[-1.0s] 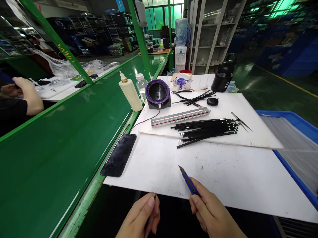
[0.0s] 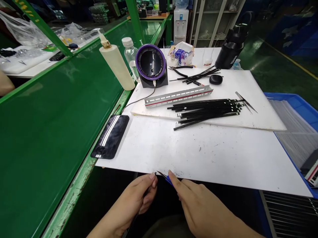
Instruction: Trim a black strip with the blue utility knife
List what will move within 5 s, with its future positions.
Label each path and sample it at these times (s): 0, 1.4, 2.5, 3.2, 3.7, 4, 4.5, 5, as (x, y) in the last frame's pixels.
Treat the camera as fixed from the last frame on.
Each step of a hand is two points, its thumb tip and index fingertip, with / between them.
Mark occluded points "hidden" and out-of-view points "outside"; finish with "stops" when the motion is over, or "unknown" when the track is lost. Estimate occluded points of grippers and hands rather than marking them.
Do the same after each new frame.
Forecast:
blue utility knife: (169, 180) (165, 183) (175, 190) (175, 191) (163, 182) (163, 181) (163, 179) (174, 191)
thin black strip: (145, 194) (157, 175) (158, 175) (136, 214) stops
right hand: (185, 202)/(167, 174) (186, 201)/(166, 175) (187, 209)/(166, 176) (185, 211)/(166, 176) (183, 203)/(167, 175) (183, 206)/(167, 174) (185, 206)/(168, 174) (183, 214)/(167, 177)

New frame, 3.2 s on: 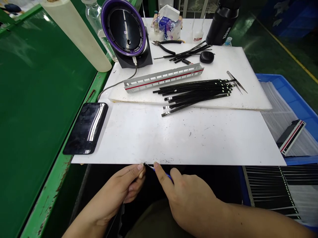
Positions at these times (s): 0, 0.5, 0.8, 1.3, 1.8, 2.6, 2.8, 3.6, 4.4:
blue utility knife: (167, 176) (156, 170) (155, 169) (156, 168) (167, 176) (166, 178) (167, 177) (164, 179) (165, 179)
thin black strip: (122, 208) (123, 209) (124, 208) (124, 209) (122, 207) (126, 211) (128, 212) (131, 211) (131, 212)
right hand: (176, 194)/(154, 165) (173, 188)/(156, 164) (174, 191)/(155, 163) (175, 191)/(156, 163) (173, 197)/(156, 166) (171, 199)/(155, 167) stops

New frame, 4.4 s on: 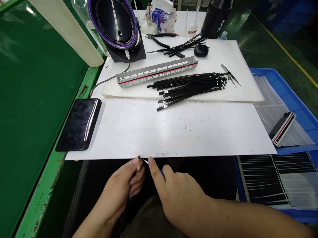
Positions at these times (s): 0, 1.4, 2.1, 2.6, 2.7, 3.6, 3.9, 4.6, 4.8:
blue utility knife: (161, 172) (150, 162) stops
thin black strip: (127, 204) (121, 206) (121, 206) (121, 205) (121, 206) (122, 204) stops
right hand: (167, 189)/(150, 160) (171, 178)/(150, 157) (171, 177)/(151, 158) (170, 178)/(151, 158) (170, 179)/(151, 158) (170, 178)/(151, 157) (171, 180)/(151, 158) stops

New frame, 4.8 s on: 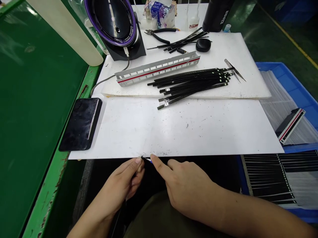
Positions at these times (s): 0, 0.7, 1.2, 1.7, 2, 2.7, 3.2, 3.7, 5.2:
blue utility knife: (152, 162) (152, 161) (164, 168) (152, 162) (152, 162) (154, 161) (153, 162) (157, 160) (156, 161)
thin black strip: (125, 202) (122, 205) (123, 203) (121, 203) (119, 203) (141, 159) (141, 158) (135, 171) (124, 206)
right hand: (172, 181)/(152, 157) (171, 179)/(153, 156) (170, 183)/(153, 156) (171, 183)/(152, 157) (173, 180)/(153, 156) (173, 179)/(153, 156) (173, 181)/(153, 157) (172, 176)/(156, 154) (171, 171)/(154, 155)

